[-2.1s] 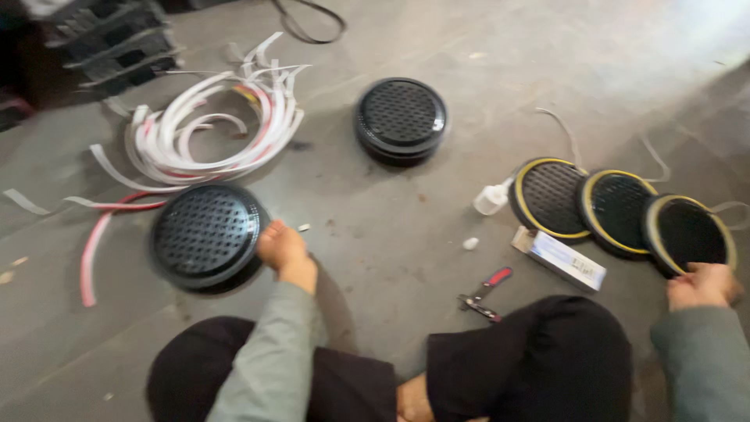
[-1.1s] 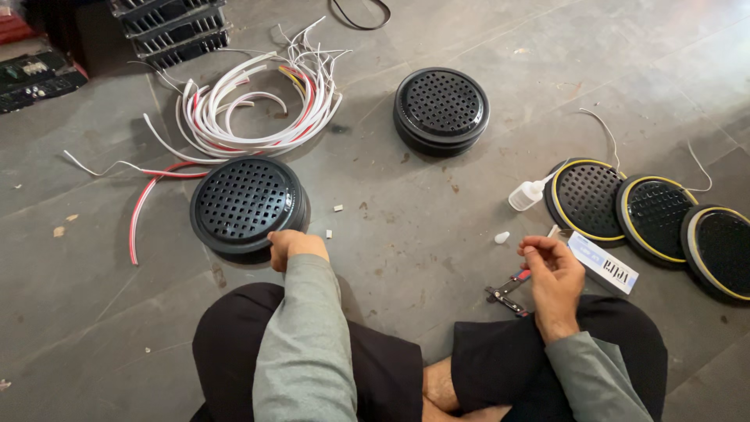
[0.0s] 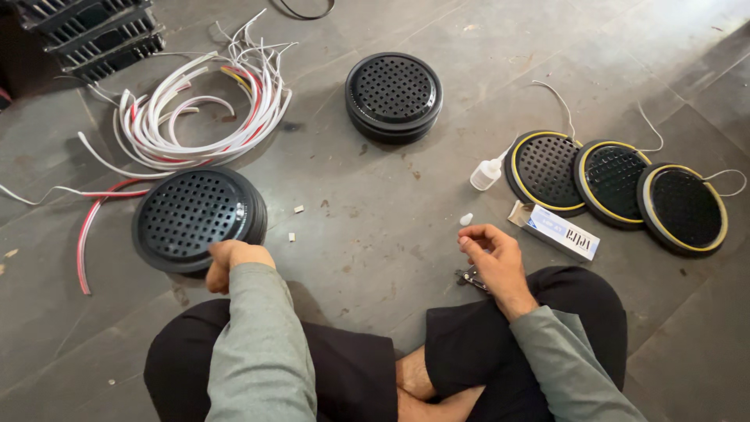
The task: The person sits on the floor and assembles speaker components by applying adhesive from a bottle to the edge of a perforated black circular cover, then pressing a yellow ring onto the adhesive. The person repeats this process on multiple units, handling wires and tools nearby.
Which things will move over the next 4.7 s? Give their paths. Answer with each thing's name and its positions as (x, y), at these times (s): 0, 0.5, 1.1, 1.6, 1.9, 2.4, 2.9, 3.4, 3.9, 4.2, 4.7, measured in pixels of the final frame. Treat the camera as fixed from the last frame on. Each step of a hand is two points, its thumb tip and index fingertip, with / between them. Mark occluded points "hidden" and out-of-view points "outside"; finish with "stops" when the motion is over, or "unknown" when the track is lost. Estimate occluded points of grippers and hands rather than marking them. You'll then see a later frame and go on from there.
black perforated round cover: (193, 218) (302, 148) (384, 220) (390, 223) (381, 212) (391, 221) (381, 215) (385, 216) (386, 224) (389, 214) (386, 216)
left hand: (215, 251)/(220, 267) (279, 204)/(260, 196) (328, 236)/(326, 229) (335, 205)/(334, 186) (329, 193)/(331, 177) (340, 206)/(350, 188) (323, 149)/(326, 157) (344, 188)/(348, 202) (334, 214)/(333, 202) (336, 227)/(341, 237) (239, 149)/(235, 132)
right hand: (463, 241)/(460, 237) (452, 245)/(451, 240) (421, 213)/(429, 199) (370, 189)/(371, 173) (354, 266)/(341, 236) (418, 195)/(442, 172) (352, 274)/(342, 239) (415, 241)/(434, 204) (410, 245)/(436, 212) (401, 244)/(419, 204) (400, 258)/(409, 211)

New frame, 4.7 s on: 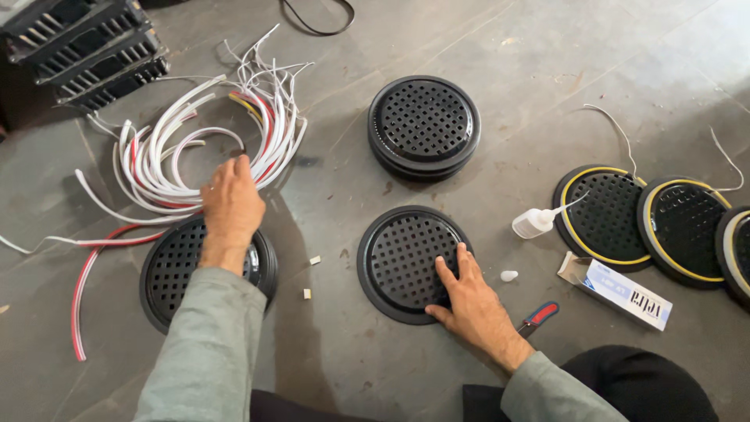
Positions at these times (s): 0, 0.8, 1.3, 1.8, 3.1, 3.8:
yellow flexible strip with white wire: hidden (194, 12) (347, 336) (349, 361) (364, 362) (367, 367)
left hand: (249, 185)/(245, 166) (192, 80)/(162, 66) (280, 194)/(290, 188) (348, 257)/(345, 266) (367, 238)/(380, 221) (369, 239)/(385, 220)
right hand: (429, 311)/(438, 257) (426, 312)/(435, 255) (425, 307)/(430, 258) (419, 391)/(403, 360) (446, 291)/(462, 264) (423, 262)/(425, 241)

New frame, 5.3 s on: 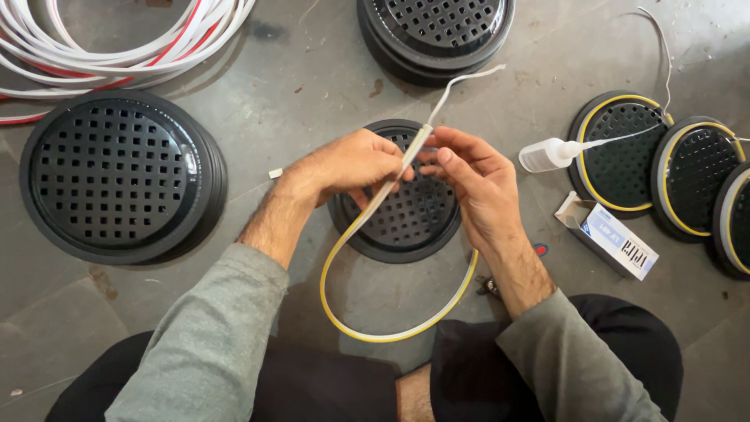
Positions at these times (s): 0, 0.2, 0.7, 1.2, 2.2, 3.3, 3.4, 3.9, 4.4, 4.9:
left hand: (403, 167)/(407, 181) (412, 176)/(413, 192) (408, 182)/(411, 193) (418, 186)/(409, 191) (429, 199)/(419, 200) (353, 159)/(369, 141) (351, 153)/(367, 133) (352, 147)/(376, 131) (346, 151)/(376, 129) (347, 150)/(371, 124)
right hand: (446, 153)/(437, 133) (450, 153)/(440, 139) (454, 151)/(443, 145) (456, 152)/(448, 141) (470, 144)/(457, 157) (450, 152)/(437, 160) (440, 156)/(432, 163) (342, 285)/(353, 262) (330, 329)/(347, 301) (330, 322)/(347, 297)

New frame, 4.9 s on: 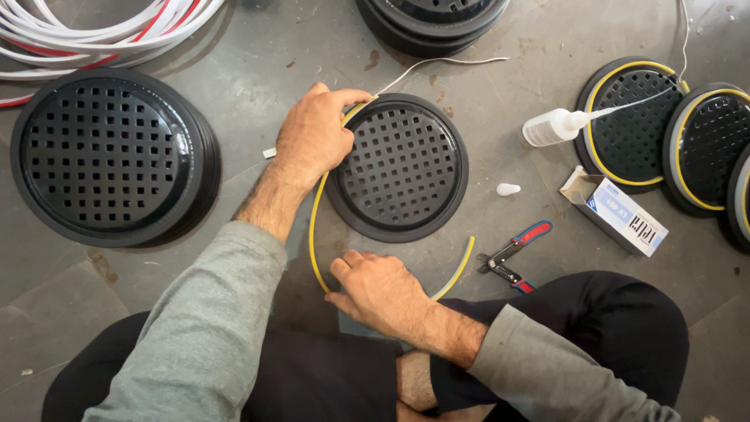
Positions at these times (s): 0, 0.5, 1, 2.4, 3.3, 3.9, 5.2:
yellow flexible strip with white wire: (321, 281) (319, 279) (325, 283) (307, 296) (300, 288) (369, 286) (384, 248)
left hand: (344, 128)/(368, 100) (343, 132)/(365, 103) (368, 126)/(387, 91) (347, 122)/(374, 100) (366, 110)/(373, 108) (351, 114)/(377, 103) (352, 123)/(387, 105)
right hand: (330, 302)/(347, 277) (329, 302)/(346, 276) (388, 178)/(388, 183) (416, 148)/(413, 146) (321, 328)/(319, 297) (401, 334)/(397, 302) (561, 144)/(588, 110)

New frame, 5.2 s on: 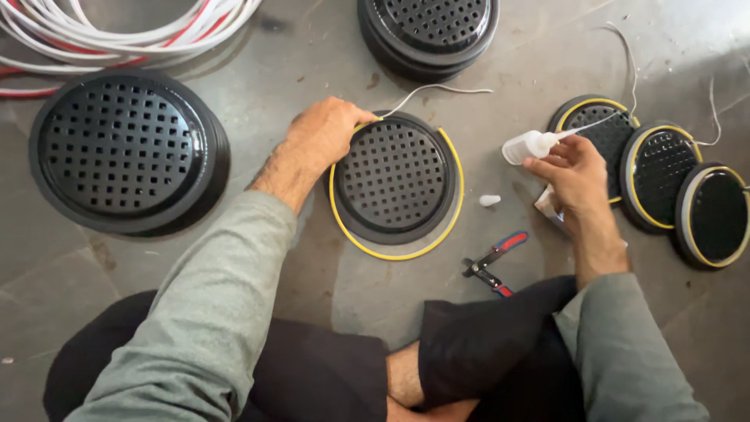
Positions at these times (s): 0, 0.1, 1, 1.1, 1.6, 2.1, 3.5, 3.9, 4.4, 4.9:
clear glue bottle with thin nozzle: (529, 148) (529, 147) (482, 135) (481, 132) (476, 123) (474, 120) (472, 118) (475, 119) stops
right hand: (536, 166)/(557, 138) (523, 159)/(542, 130) (482, 151)/(478, 119) (483, 147)/(479, 116) (481, 141)/(472, 110) stops

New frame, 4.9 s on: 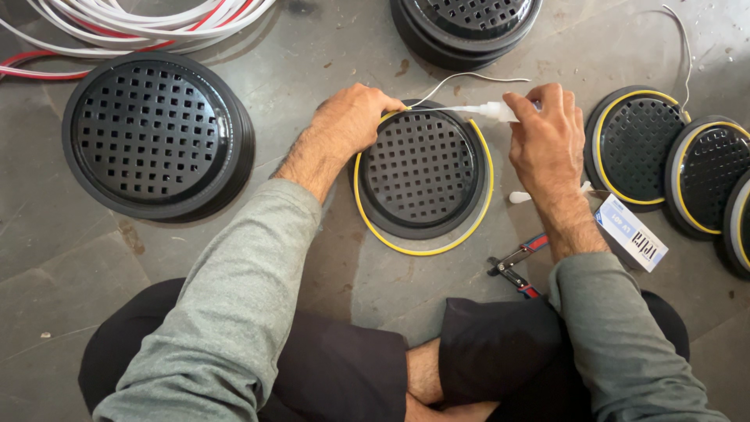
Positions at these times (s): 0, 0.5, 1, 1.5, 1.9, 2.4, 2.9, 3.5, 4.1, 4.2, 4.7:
clear glue bottle with thin nozzle: (512, 111) (511, 110) (512, 114) (493, 116) (481, 118) (488, 115) (514, 116) (560, 118) stops
right hand: (516, 129)/(506, 99) (515, 129)/(505, 98) (514, 132)/(505, 101) (499, 132)/(487, 105) (482, 133)/(473, 106) (493, 130)/(483, 103) (518, 134)/(512, 105) (551, 128)/(576, 114) (545, 143)/(565, 115) (555, 149)/(578, 118) (613, 200)/(629, 179)

